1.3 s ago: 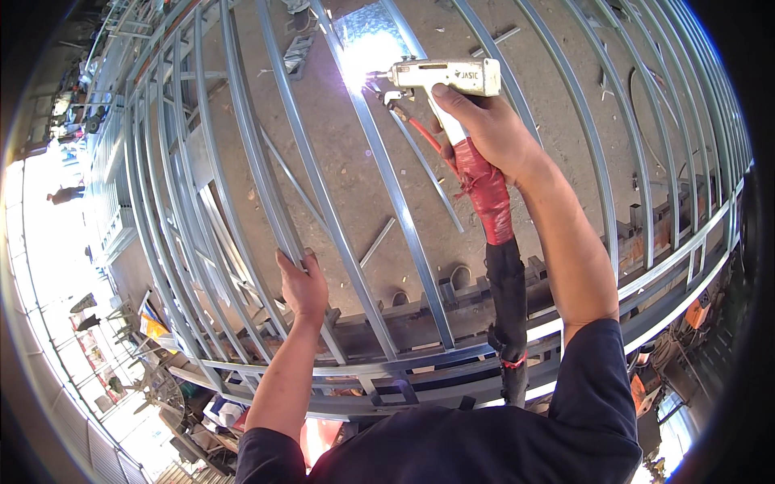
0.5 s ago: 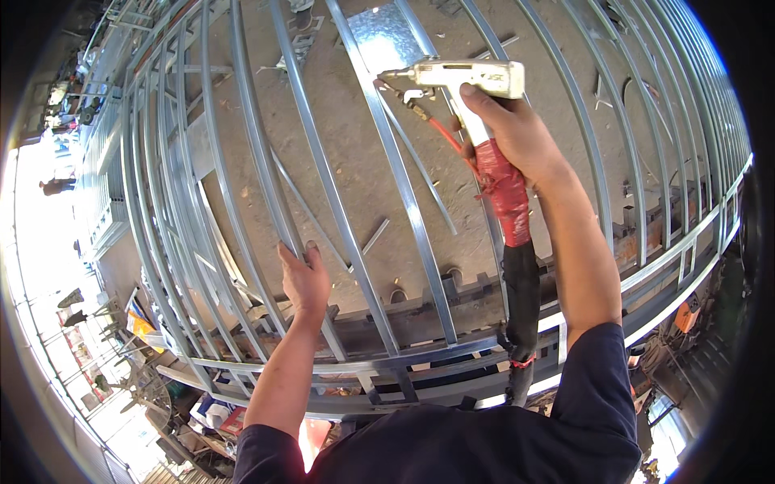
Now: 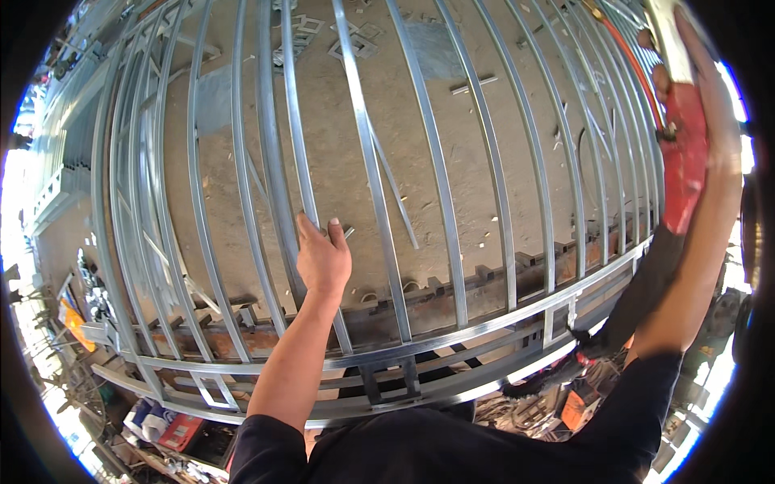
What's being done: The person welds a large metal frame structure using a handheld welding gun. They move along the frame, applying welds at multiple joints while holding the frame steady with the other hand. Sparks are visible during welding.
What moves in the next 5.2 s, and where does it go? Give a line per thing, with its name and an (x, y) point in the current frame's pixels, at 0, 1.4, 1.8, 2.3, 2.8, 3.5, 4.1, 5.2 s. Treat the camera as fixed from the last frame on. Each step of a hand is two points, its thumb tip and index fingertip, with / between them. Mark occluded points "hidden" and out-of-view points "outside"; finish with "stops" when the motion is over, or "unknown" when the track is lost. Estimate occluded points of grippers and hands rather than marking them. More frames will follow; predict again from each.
white welding gun with red-taped handle and cable: (676, 73) (468, 42) (470, 43) (459, 37) (486, 92) (490, 100) (490, 102) (674, 372)
left hand: (330, 224)/(299, 216) (349, 239)/(317, 217) (349, 238)/(317, 216) (348, 240)/(319, 217) (347, 237)/(317, 215) (347, 236)/(319, 214) (349, 236)/(320, 213) (321, 212)/(302, 207)
right hand: (654, 15)/(631, 30) (438, 33)/(461, 47) (436, 32)/(461, 46) (426, 27)/(449, 34) (458, 90)/(481, 94) (466, 101)/(485, 110) (462, 102)/(487, 109) (685, 378)/(672, 346)

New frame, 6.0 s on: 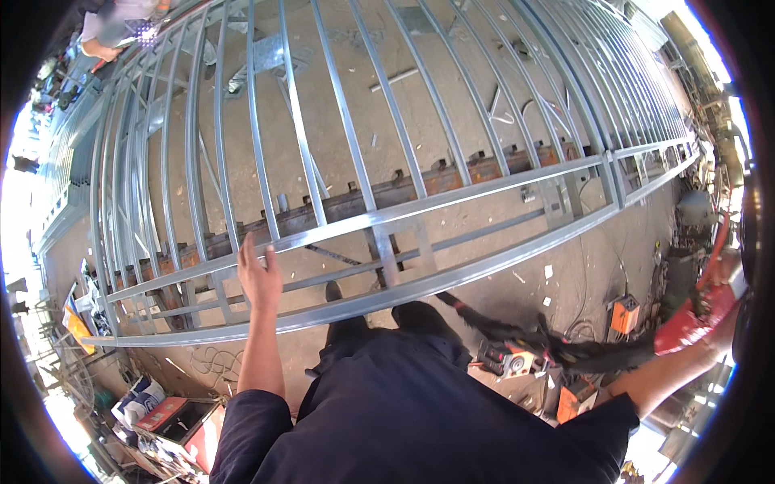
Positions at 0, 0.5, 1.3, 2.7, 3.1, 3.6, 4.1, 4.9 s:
white welding gun with red-taped handle and cable: (714, 305) (601, 115) (443, 21) (437, 22) (439, 22) (463, 39) (459, 45) (459, 45)
left hand: (269, 245)/(249, 231) (346, 125)/(317, 121) (334, 135)/(322, 139) stops

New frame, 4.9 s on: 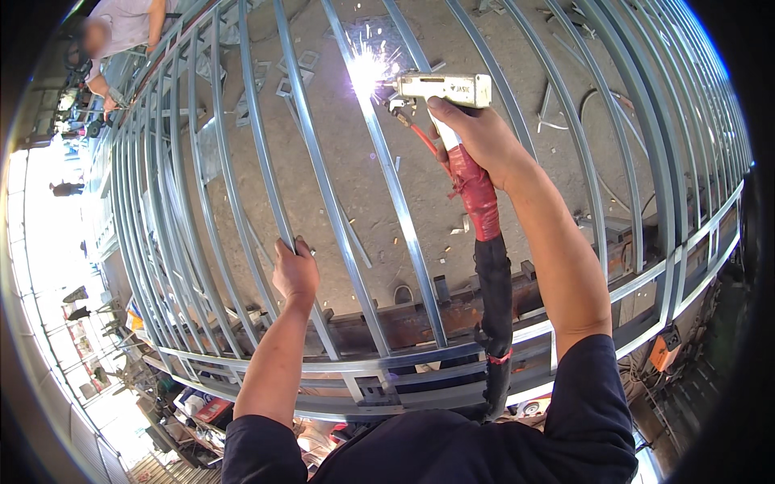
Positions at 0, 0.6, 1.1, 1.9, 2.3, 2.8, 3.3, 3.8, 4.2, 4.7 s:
white welding gun with red-taped handle and cable: (446, 106) (451, 108) outside (426, 32) (426, 30) (422, 28) (404, 34) (447, 97) (464, 92) (460, 92)
left hand: (299, 238)/(290, 248) (300, 238)/(291, 246) (311, 234)/(302, 240) (335, 245)/(318, 231) stops
right hand: (430, 101)/(426, 109) (439, 101)/(439, 111) outside (390, 34)/(430, 42) (393, 35)/(432, 35) (388, 35)/(428, 34) (371, 42)/(409, 36) (415, 100)/(452, 106) (432, 100)/(472, 96) (425, 103)/(470, 98)

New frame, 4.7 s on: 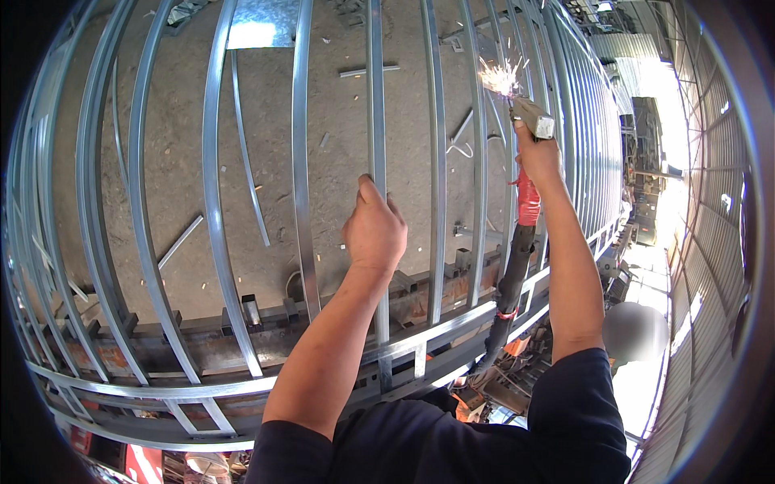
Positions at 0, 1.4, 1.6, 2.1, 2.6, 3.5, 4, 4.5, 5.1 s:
white welding gun with red-taped handle and cable: (533, 129) (664, 300) (602, 274) (249, 345) (259, 339) (263, 344) (269, 343) (342, 327) (344, 330)
left hand: (389, 201)/(364, 182) (373, 346)/(346, 331) (238, 421)/(212, 434) (218, 427)/(220, 425) (219, 430)/(222, 429) (216, 429)/(223, 434) (216, 429)/(224, 434) (212, 428)/(215, 424) (210, 427)/(217, 425)
right hand: (514, 123)/(523, 132) (683, 280)/(655, 255) (646, 296)/(596, 270) (244, 368)/(251, 334) (260, 360)/(260, 334) (266, 363)/(260, 340) (273, 361)/(261, 336) (351, 349)/(339, 319) (354, 349)/(335, 325)

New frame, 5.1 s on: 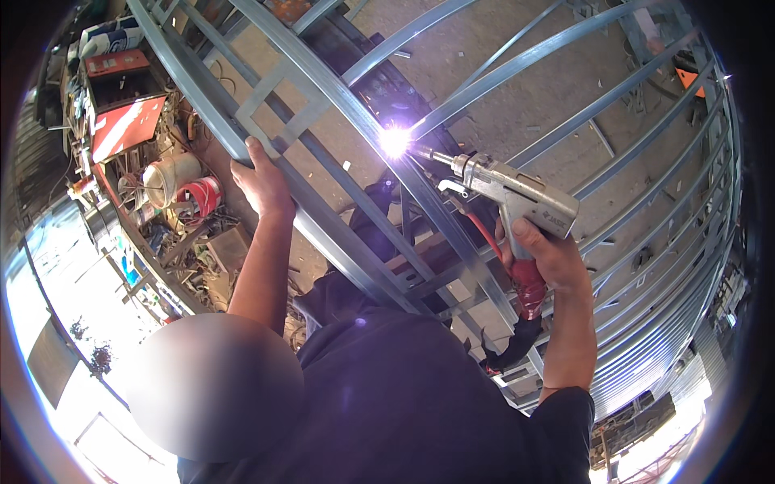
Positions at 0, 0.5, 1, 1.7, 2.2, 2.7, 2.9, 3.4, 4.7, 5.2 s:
white welding gun with red-taped handle and cable: (516, 206) (518, 207) (521, 211) (542, 262) (543, 264) (543, 265) (544, 265) (544, 269) (553, 304) (554, 303)
left hand: (249, 139)/(243, 152) (249, 139)/(241, 154) (249, 139)/(238, 157) (245, 132)/(239, 150) (245, 132)/(234, 152) (245, 130)/(235, 153) (245, 130)/(236, 153) (245, 130)/(236, 152) (287, 164)/(259, 181) (289, 162)/(260, 184)
right hand: (514, 223)/(502, 199) (516, 228)/(505, 203) (516, 234)/(505, 207) (541, 287)/(533, 260) (541, 287)/(531, 257) (538, 286)/(531, 257) (538, 288)/(532, 259) (540, 292)/(533, 267) (551, 324)/(544, 292) (549, 320)/(543, 297)

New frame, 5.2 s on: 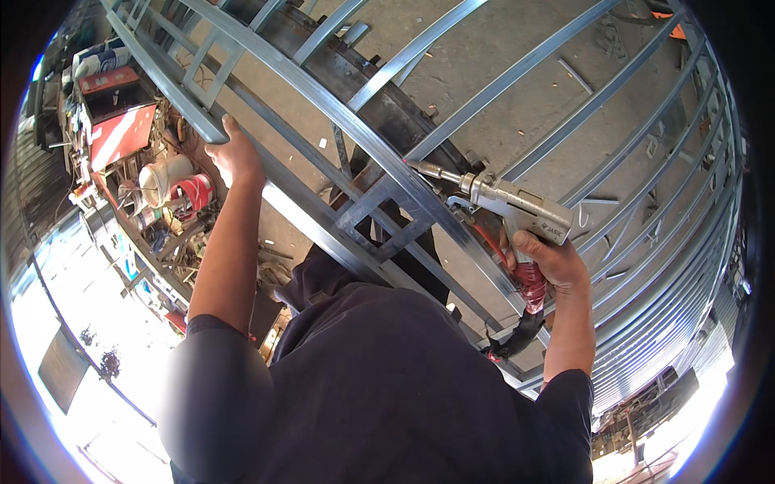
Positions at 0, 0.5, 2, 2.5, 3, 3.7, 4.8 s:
white welding gun with red-taped handle and cable: (518, 217) (518, 218) (579, 313) outside outside (576, 267) (554, 248)
left hand: (230, 115)/(214, 143) (229, 116)/(208, 147) (232, 104)/(216, 136) (236, 106)/(234, 113) (312, 185)/(298, 181) (309, 197)/(300, 202) (307, 202)/(299, 209)
right hand: (514, 236)/(506, 214) (512, 243)/(504, 209) (543, 340)/(562, 300) outside (595, 480)/(604, 468) (576, 280)/(563, 256) (551, 260)/(539, 233)

